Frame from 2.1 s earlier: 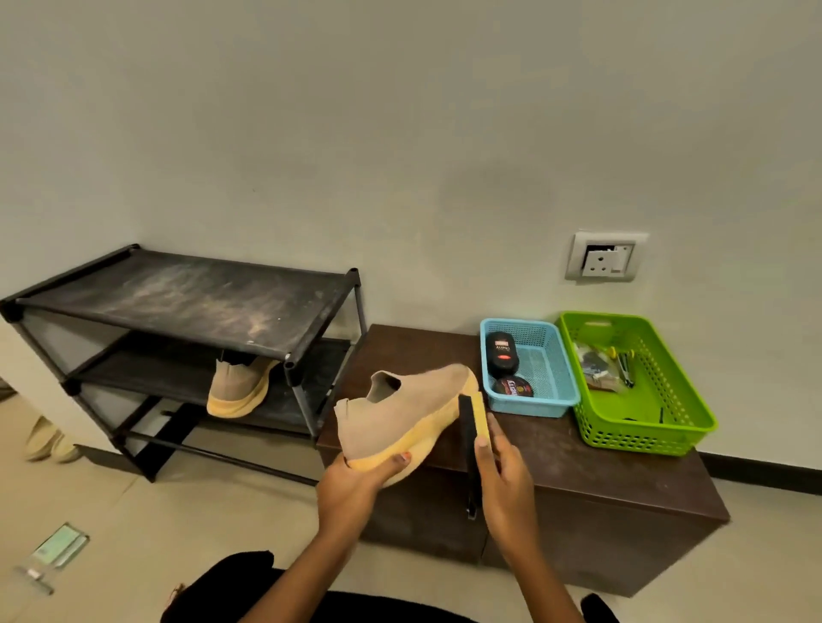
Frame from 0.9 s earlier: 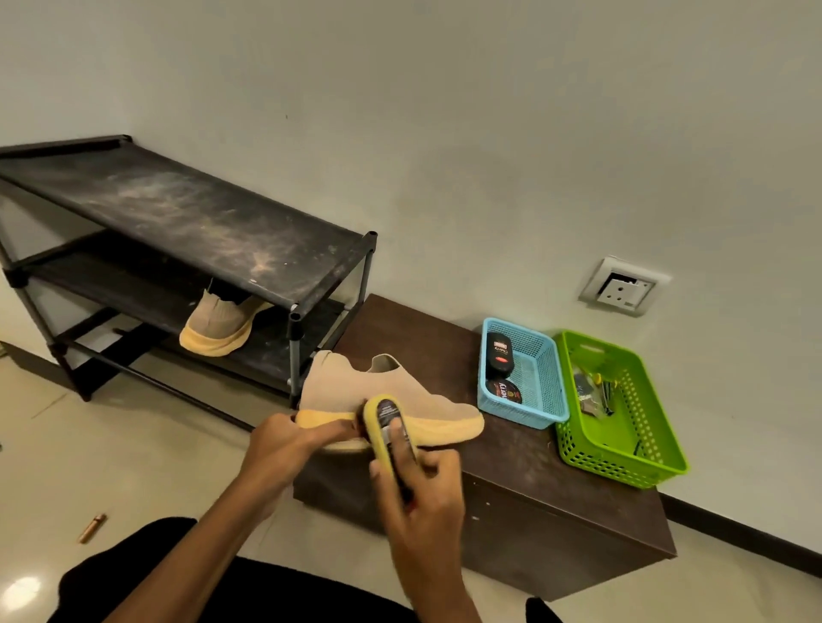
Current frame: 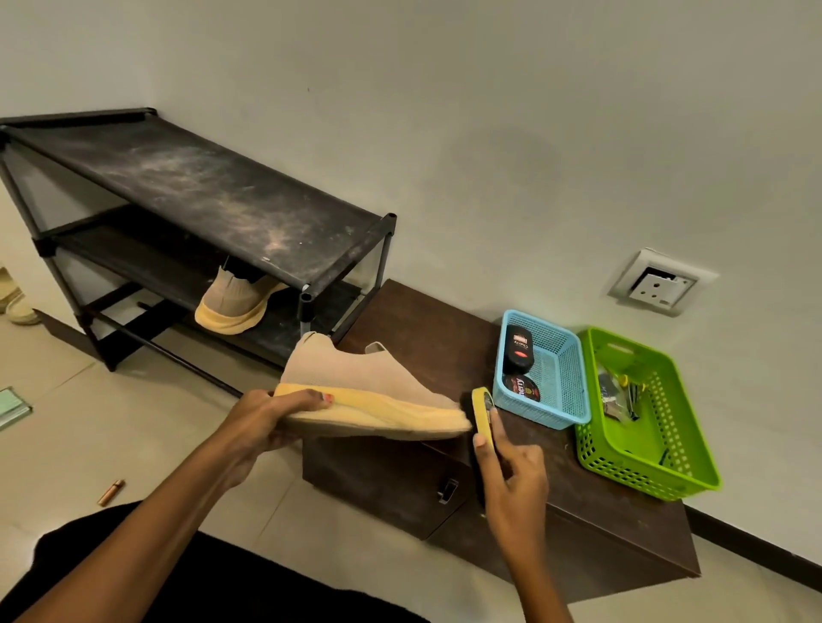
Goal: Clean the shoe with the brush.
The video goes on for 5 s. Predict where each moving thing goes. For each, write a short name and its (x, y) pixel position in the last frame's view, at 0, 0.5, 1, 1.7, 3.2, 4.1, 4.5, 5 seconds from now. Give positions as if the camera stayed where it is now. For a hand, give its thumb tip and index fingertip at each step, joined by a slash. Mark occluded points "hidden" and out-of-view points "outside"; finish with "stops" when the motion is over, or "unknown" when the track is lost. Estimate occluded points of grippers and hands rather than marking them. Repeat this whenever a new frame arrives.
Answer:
beige knit shoe with yellow sole: (366, 392) (396, 392) (393, 387) (386, 397) (411, 354) (476, 360) (493, 349) (445, 425)
yellow shoe brush with black bristles: (484, 430) (459, 425) (413, 421) (503, 415) (427, 407) (513, 396) (511, 398) (506, 402)
left hand: (328, 403)/(315, 405) (379, 400)/(353, 411) (391, 404)/(355, 416) (358, 412)/(342, 414) (396, 380)/(375, 385) (520, 328)/(460, 235) (505, 381)/(477, 257) (454, 453)/(453, 334)
right hand: (489, 441)/(503, 414) (455, 436)/(482, 400) (408, 445)/(428, 400) (495, 418)/(516, 395) (419, 429)/(441, 385) (520, 388)/(550, 372) unknown

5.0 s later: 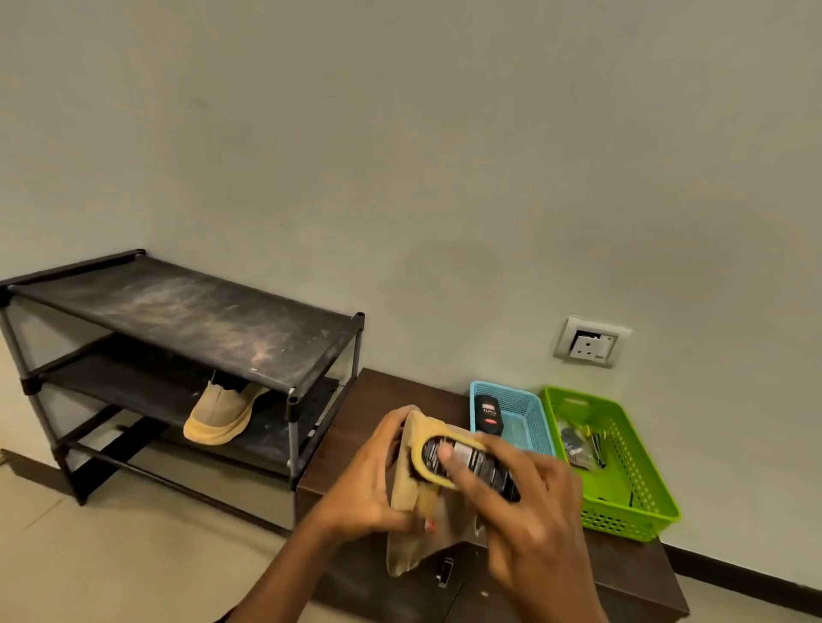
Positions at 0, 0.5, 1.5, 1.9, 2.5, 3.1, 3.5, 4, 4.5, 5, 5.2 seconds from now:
beige knit shoe with yellow sole: (424, 495) (411, 485) (335, 524) (326, 541) (364, 503) (347, 502) (364, 507) (364, 500) (371, 497) (387, 504) (380, 500)
yellow shoe brush with black bristles: (462, 464) (434, 405) (364, 480) (357, 504) (391, 478) (348, 476) (408, 482) (401, 492) (395, 484) (444, 489) (408, 492)
left hand: (434, 517)/(420, 414) (409, 511)/(401, 406) (302, 509)/(309, 463) (324, 505)/(318, 489) (344, 462)/(342, 439) (333, 460)/(301, 437) (345, 468)/(300, 439) (345, 462)/(317, 452) (363, 465)/(338, 457) (358, 473)/(337, 452) (365, 462)/(313, 435)
right hand: (482, 483)/(447, 443) (452, 432)/(424, 384) (372, 488)/(366, 443) (364, 511)/(354, 481) (403, 483)/(405, 428) (340, 488)/(353, 439) (401, 480)/(419, 442) (388, 498)/(401, 452) (387, 495)/(395, 451) (436, 490)/(447, 451) (392, 502)/(403, 458)

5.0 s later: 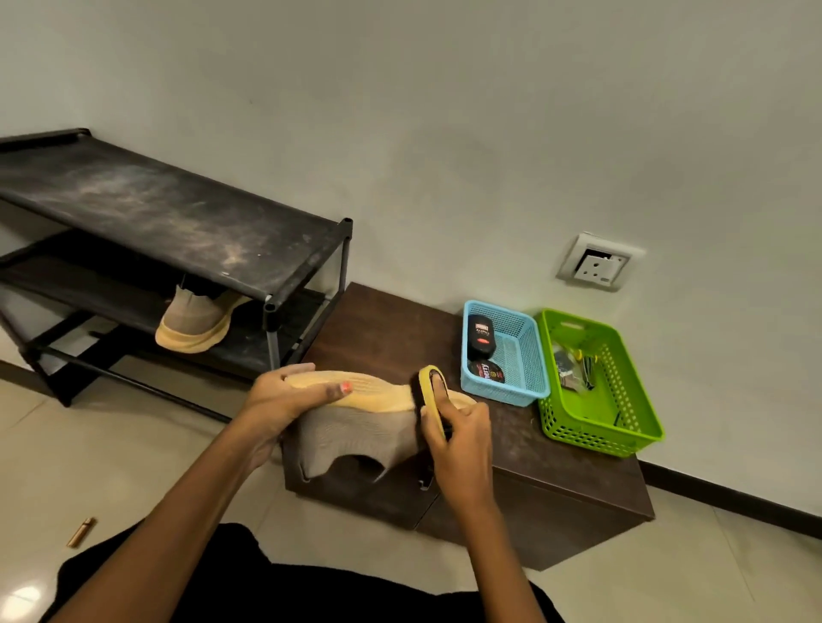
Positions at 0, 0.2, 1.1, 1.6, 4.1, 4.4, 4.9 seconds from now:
beige knit shoe with yellow sole: (372, 417) (365, 413) (365, 397) (362, 371) hidden hidden hidden
yellow shoe brush with black bristles: (433, 405) (394, 407) (470, 389) (511, 390) hidden hidden hidden
left hand: (341, 386)/(320, 365) (350, 376)/(294, 347) (318, 367)/(308, 371) (284, 354)/(286, 349) unknown
right hand: (425, 405)/(439, 367) (378, 415)/(390, 372) (451, 393)/(474, 359) (520, 379)/(519, 364) unknown

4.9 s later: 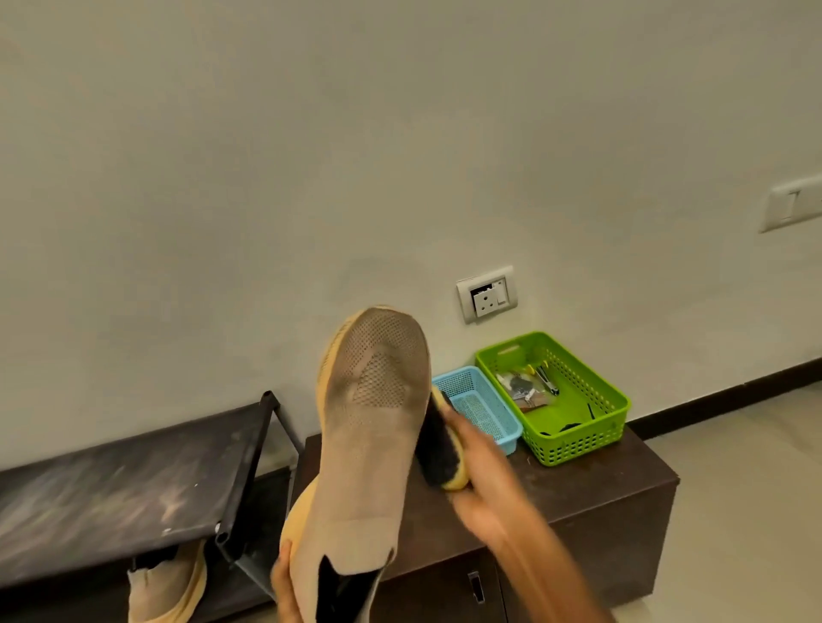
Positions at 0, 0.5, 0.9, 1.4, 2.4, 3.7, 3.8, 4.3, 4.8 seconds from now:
beige knit shoe with yellow sole: hidden hidden (371, 510) (377, 542) (333, 586) outside outside (206, 589) (220, 564)
yellow shoe brush with black bristles: hidden hidden (479, 396) (500, 437) (416, 465) (373, 557) (378, 555) (377, 547) (366, 547)

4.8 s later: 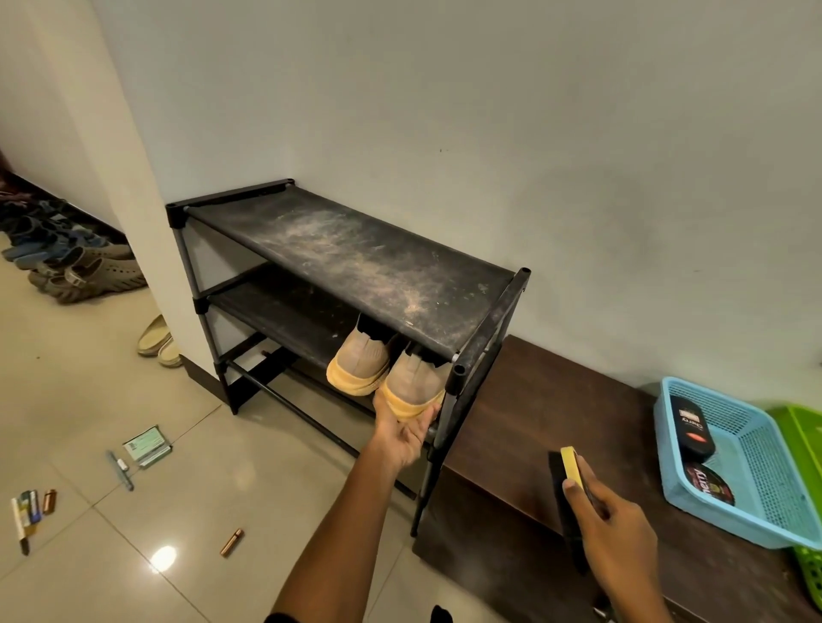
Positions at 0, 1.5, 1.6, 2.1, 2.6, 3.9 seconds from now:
beige knit shoe with yellow sole: (361, 360) (339, 340) (324, 342) (188, 396) (605, 483) (578, 459)
yellow shoe brush with black bristles: (568, 495) (558, 481) (561, 484) (585, 518) (756, 589) (666, 501)
left hand: (379, 383)/(433, 404) (362, 358)/(318, 355) (335, 360)/(292, 364) (101, 530)/(107, 499) (584, 580)/(514, 453) (617, 534)/(557, 430)
right hand: (571, 471)/(587, 454) (557, 460)/(570, 442) (561, 463)/(571, 442) (590, 505)/(602, 482) (774, 563)/(775, 547) (651, 533)/(656, 472)

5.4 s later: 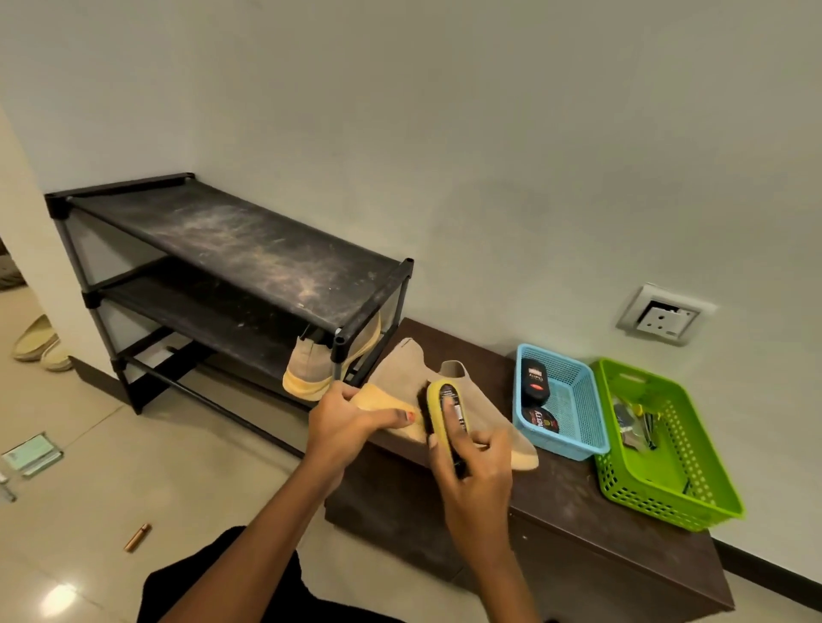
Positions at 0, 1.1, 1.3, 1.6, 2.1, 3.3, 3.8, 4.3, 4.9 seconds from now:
beige knit shoe with yellow sole: (430, 405) (412, 387) (414, 386) (411, 381) (411, 392) (413, 426) (398, 421) (396, 417) (386, 402)
yellow shoe brush with black bristles: (446, 421) (437, 396) (430, 394) (432, 388) (443, 400) (449, 422) (444, 423) (441, 413) (456, 402)
left hand: (412, 417)/(372, 396) (406, 414)/(361, 370) (406, 414)/(362, 369) (412, 414)/(366, 363) (424, 426)/(389, 370) (370, 467)/(401, 417) (352, 465)/(382, 410) (353, 452)/(376, 402) (364, 442)/(362, 382)
right hand: (438, 440)/(453, 403) (438, 408)/(451, 379) (431, 410)/(449, 372) (429, 406)/(443, 372) (427, 427)/(442, 380) (439, 433)/(448, 392) (430, 431)/(435, 390) (430, 414)/(442, 376) (445, 403)/(450, 372)

